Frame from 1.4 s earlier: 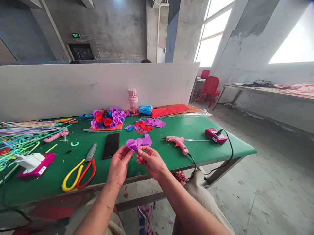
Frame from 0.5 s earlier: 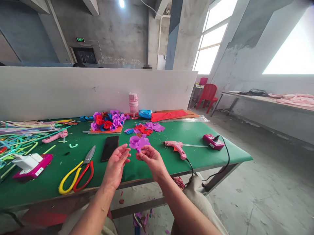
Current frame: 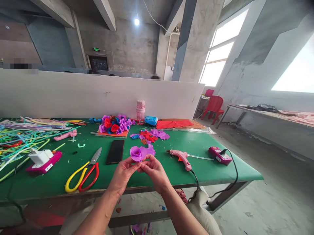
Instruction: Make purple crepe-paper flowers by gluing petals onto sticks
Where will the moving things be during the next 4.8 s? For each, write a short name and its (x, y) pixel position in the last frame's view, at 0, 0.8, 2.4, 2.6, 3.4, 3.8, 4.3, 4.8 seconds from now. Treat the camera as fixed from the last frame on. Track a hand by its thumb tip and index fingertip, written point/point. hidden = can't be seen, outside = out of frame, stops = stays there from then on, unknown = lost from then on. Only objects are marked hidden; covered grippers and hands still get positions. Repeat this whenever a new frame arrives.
purple crepe-paper flower on a stick: (137, 154) (137, 155) (137, 160) (129, 160) (140, 167) (137, 162) (138, 162) (136, 158)
left hand: (142, 163)/(143, 160) (144, 164)/(142, 159) (136, 163)/(134, 160) (135, 162)/(133, 156) (139, 165)/(140, 160) (136, 164)/(135, 162) (130, 161)/(132, 160) (129, 159)/(130, 159)
right hand: (141, 164)/(142, 161) (139, 162)/(140, 160) (147, 159)/(147, 169) (158, 151)/(152, 162) (148, 161)/(148, 164) (157, 153)/(155, 158) (149, 158)/(145, 163) (142, 166)/(140, 164)

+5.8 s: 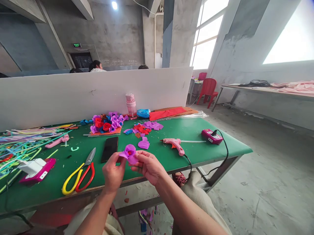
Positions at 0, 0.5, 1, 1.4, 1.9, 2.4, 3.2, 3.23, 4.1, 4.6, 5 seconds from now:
purple crepe-paper flower on a stick: (130, 153) (131, 150) (125, 149) (125, 151) (129, 152) (132, 153) (131, 156) (132, 156) (130, 151) (129, 150) (121, 151)
left hand: (126, 156)/(125, 157) (132, 157)/(129, 160) (130, 155)/(130, 154) (124, 156)/(124, 158) (130, 157)/(129, 157) (130, 159)/(130, 157) (131, 159)/(131, 157) (131, 159)/(131, 157) (132, 157)/(132, 154) (131, 157)/(131, 155) (125, 155)/(124, 154)
right hand: (135, 152)/(135, 154) (129, 159)/(131, 156) (133, 154)/(131, 151) (132, 153)/(134, 156) (135, 154)/(136, 154) (138, 154)/(135, 153) (135, 154)/(136, 158) (135, 154)/(136, 158) (134, 154)/(136, 157) (133, 154)/(134, 159) (138, 150)/(135, 157)

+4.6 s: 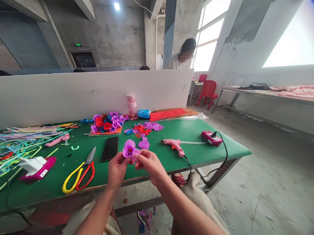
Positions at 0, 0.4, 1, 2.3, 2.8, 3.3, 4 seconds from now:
purple crepe-paper flower on a stick: (130, 150) (122, 151) (122, 149) (136, 213) (136, 209) (136, 210) (127, 215)
left hand: (132, 157)/(131, 155) (126, 154)/(124, 154) (125, 154)/(125, 154) (143, 213)/(141, 216) (140, 217)/(140, 220) (138, 218)/(139, 224) (130, 212)/(131, 208)
right hand: (134, 153)/(135, 158) (139, 150)/(136, 157) (133, 155)/(133, 151) outside (145, 226)/(143, 226) (148, 231)/(138, 231) outside

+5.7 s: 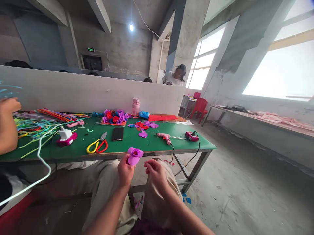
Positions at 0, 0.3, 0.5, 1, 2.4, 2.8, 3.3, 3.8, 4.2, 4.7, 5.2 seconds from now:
purple crepe-paper flower on a stick: (134, 155) (134, 155) (134, 152) (137, 151) (140, 153) (137, 156) (142, 156) stops
right hand: (146, 164)/(145, 165) (138, 169)/(136, 165) (136, 169)/(134, 169) (136, 170)/(138, 173) (142, 159)/(139, 159) (144, 160)/(139, 162) (147, 160)/(147, 160) stops

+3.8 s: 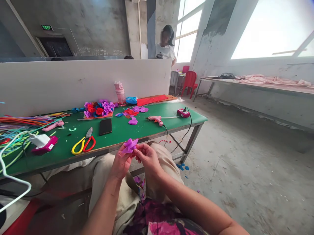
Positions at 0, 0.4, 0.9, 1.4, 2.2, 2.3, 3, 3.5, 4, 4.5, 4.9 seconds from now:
left hand: (132, 150)/(130, 139) (132, 150)/(131, 141) (131, 150)/(129, 143) (132, 150)/(128, 140) (129, 153)/(131, 151) (129, 153)/(130, 150) (128, 150)/(128, 149) (132, 155)/(133, 150) (130, 152)/(131, 152) (131, 153)/(130, 152) (131, 154)/(127, 150)
right hand: (134, 149)/(136, 151) (134, 150)/(136, 151) (133, 152)/(134, 153) (135, 150)/(136, 150) (137, 148)/(137, 150) (138, 147)/(138, 150) (137, 150)/(140, 153) (137, 149)/(141, 154) (136, 153)/(140, 156) (135, 152)/(140, 156) (140, 148)/(141, 151)

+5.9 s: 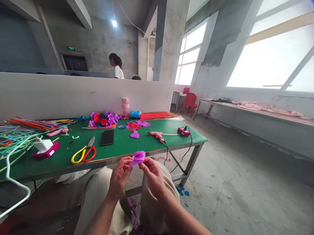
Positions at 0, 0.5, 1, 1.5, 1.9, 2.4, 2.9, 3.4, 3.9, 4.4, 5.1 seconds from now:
purple crepe-paper flower on a stick: (138, 158) (131, 160) (130, 161) (126, 157) (129, 158) (128, 158) (130, 160) (130, 160) (129, 161) (128, 163) (123, 158)
left hand: (131, 167)/(133, 163) (134, 167)/(136, 164) (134, 166)/(135, 161) (128, 162)/(131, 161) (132, 163)/(133, 160) (132, 163)/(133, 162) (131, 166)/(132, 160) (131, 167)/(132, 160) (130, 165)/(131, 160) (130, 165)/(128, 159) (128, 162)/(128, 157)
right hand: (142, 164)/(141, 164) (135, 169)/(136, 172) (135, 169)/(136, 173) (142, 160)/(139, 161) (134, 158)/(134, 158) (139, 157)/(136, 158) (137, 163)/(132, 161) (139, 163)/(134, 163) (137, 165)/(133, 161) (134, 160)/(136, 166) (140, 157)/(141, 160)

